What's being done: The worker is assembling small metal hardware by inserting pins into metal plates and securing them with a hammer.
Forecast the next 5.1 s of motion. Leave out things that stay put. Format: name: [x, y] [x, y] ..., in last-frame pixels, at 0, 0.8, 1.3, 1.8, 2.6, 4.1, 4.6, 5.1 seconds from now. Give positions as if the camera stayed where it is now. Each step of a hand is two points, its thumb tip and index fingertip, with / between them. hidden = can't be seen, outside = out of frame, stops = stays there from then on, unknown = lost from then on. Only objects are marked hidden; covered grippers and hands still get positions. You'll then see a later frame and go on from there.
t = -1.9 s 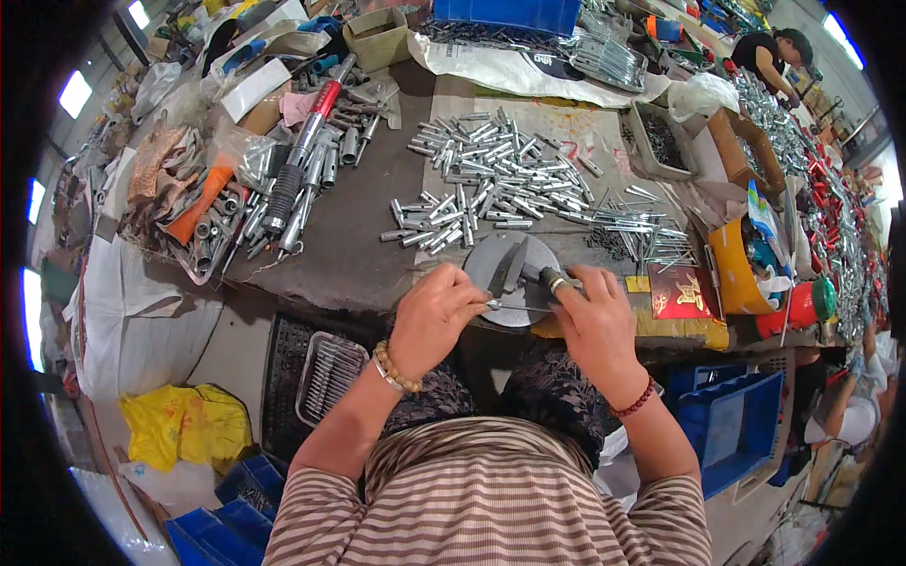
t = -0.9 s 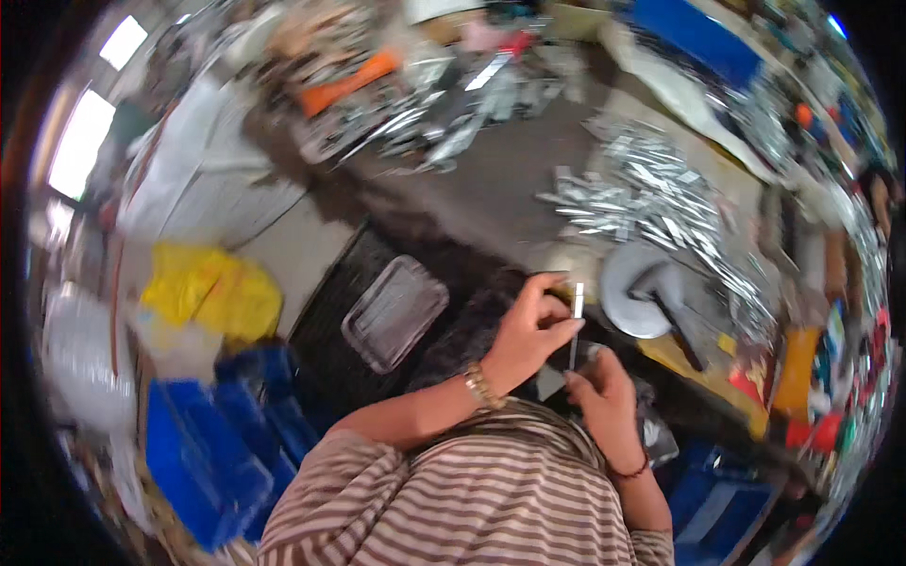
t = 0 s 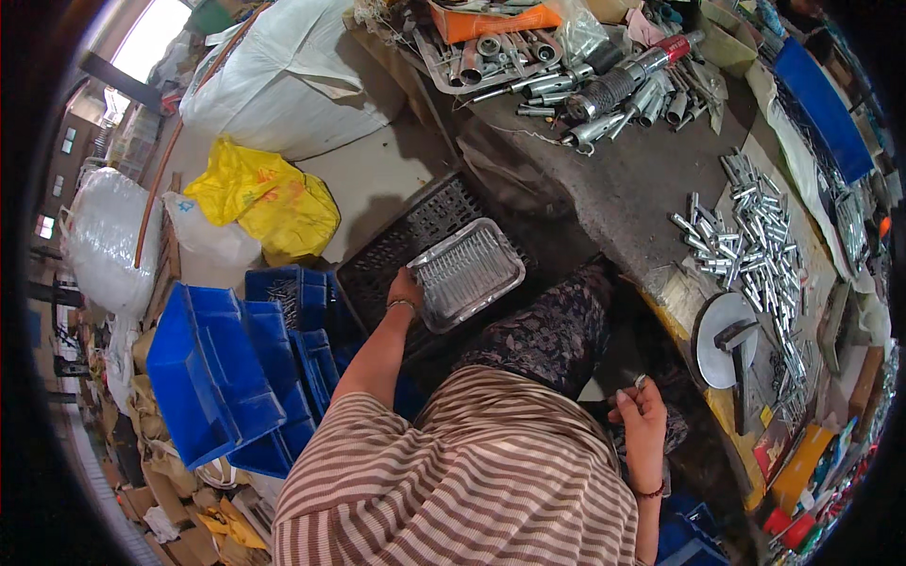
left hand: [415, 284]/[411, 273] [596, 214]/[591, 202] [689, 252]/[689, 241] [683, 334]/[685, 322] [688, 331]/[692, 321] [679, 339]/[683, 333] stops
right hand: [620, 396]/[621, 383] [610, 393]/[613, 390] [639, 419]/[648, 411] [764, 397]/[784, 393] [710, 390]/[719, 386] [755, 364]/[764, 361] [760, 373]/[770, 374] [730, 359]/[743, 357]

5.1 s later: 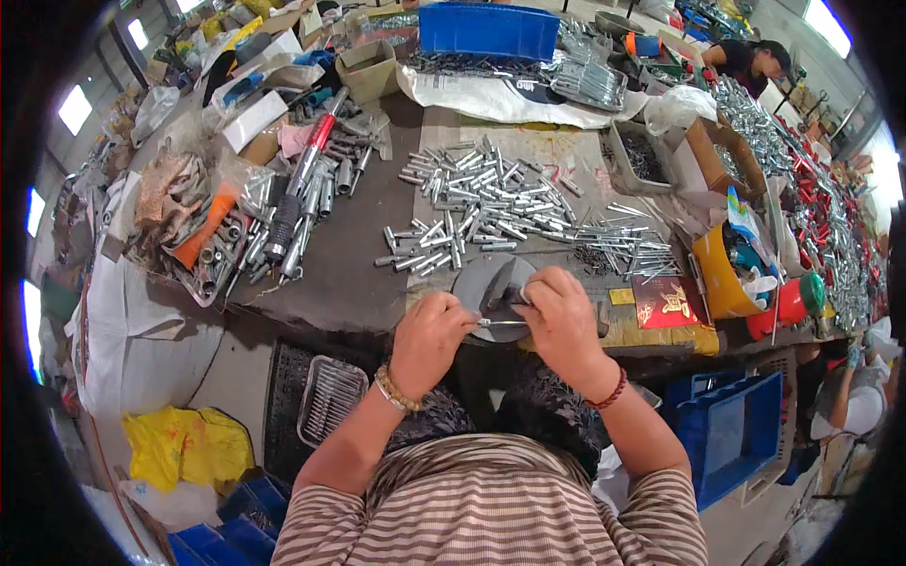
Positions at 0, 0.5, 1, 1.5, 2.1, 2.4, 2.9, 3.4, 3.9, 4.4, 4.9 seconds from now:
dark-handled hammer: [512, 290] [512, 290] [512, 290] [523, 293] [522, 321] [520, 324] [537, 311] [525, 283] [523, 285] [531, 300] [528, 301]
left hand: [472, 329]/[470, 320] [476, 328]/[472, 322] [463, 327]/[466, 324] [470, 324]/[468, 319] [470, 330]/[472, 321] [468, 328]/[470, 319] [470, 326]/[469, 320] [467, 330]/[487, 314] [464, 328]/[486, 316] [466, 326]/[469, 316] [469, 327]/[470, 320]
right hand: [522, 306]/[528, 295] [504, 323]/[505, 312] [497, 338]/[496, 332] [548, 310]/[553, 292] [549, 354]/[537, 341] [544, 354]/[529, 341] [555, 342]/[555, 332] [551, 305]/[544, 287] [539, 330]/[532, 314] [559, 329]/[561, 314] [551, 336]/[547, 324]

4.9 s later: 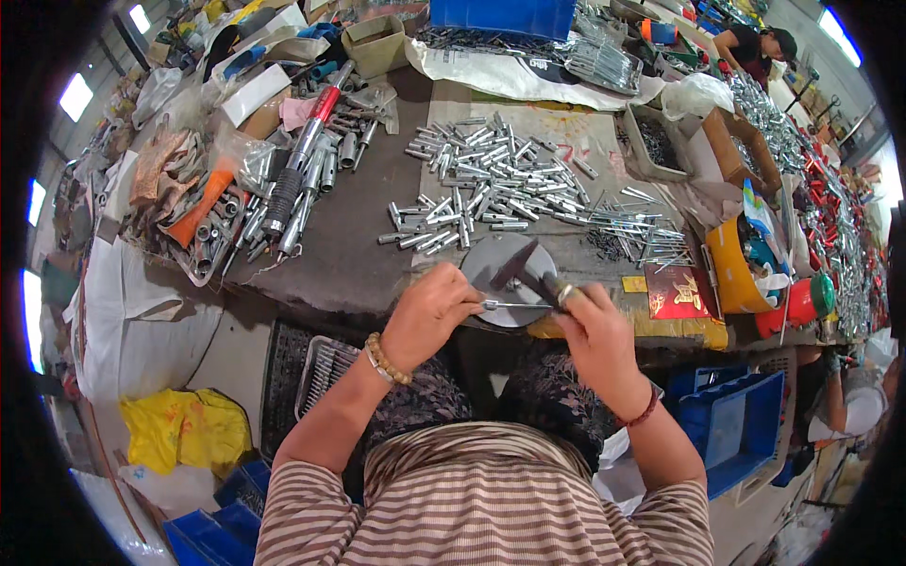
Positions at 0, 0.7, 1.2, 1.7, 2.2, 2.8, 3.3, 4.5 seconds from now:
silver cylindrical socket: [488, 304] [485, 310] [390, 333] hidden hidden hidden hidden hidden
thin silver shaft: [525, 306] [500, 351] [413, 373] hidden hidden hidden hidden hidden
left hand: [475, 308]/[477, 301] [473, 326]/[465, 291] [401, 351]/[376, 326] [321, 421]/[308, 422] [313, 422]/[306, 425] [383, 283]/[375, 276] [439, 256]/[434, 244] [481, 307]/[477, 295]
right hand: [561, 321]/[557, 307] [508, 376]/[518, 363] [492, 385]/[493, 372] [490, 388]/[487, 377] [493, 392]/[488, 381] [489, 394]/[490, 377] [540, 387]/[545, 366] [554, 317]/[554, 307]

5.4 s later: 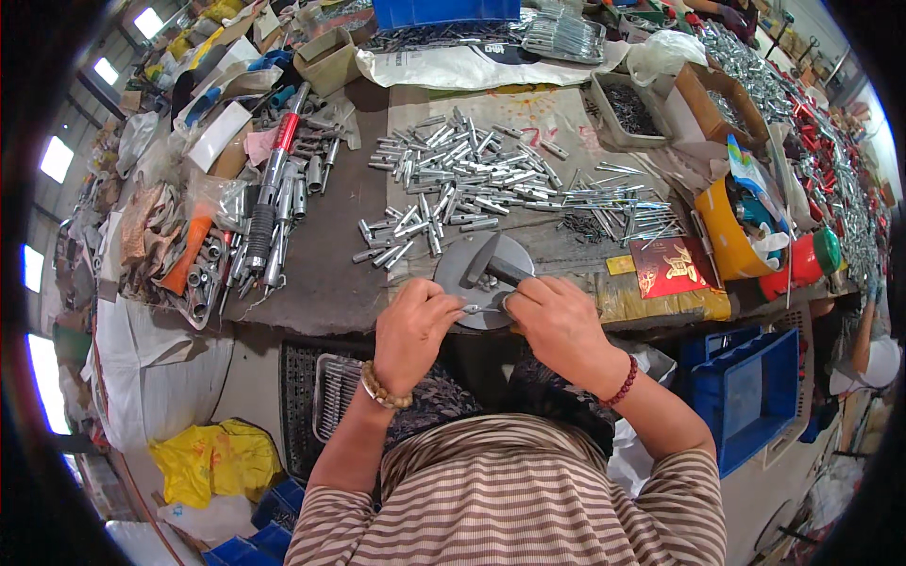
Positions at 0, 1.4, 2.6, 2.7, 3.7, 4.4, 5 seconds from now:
dark-handled hammer: [504, 272] [504, 272] [504, 272] [504, 272] [509, 298] [526, 277] [526, 277]
thin silver shaft: [493, 310] [494, 302] hidden hidden hidden [495, 333] [482, 355]
left hand: [456, 315]/[457, 305] [462, 307]/[458, 298] [451, 310]/[454, 303] [452, 309]/[455, 303] [452, 309]/[455, 301] [456, 312]/[457, 291] [473, 336]/[440, 300]
right hand: [520, 320]/[514, 310] [502, 304]/[512, 292] [491, 316]/[485, 308] [491, 314]/[484, 305] [532, 331]/[527, 319] [521, 348]/[529, 333] [491, 382]/[499, 366]

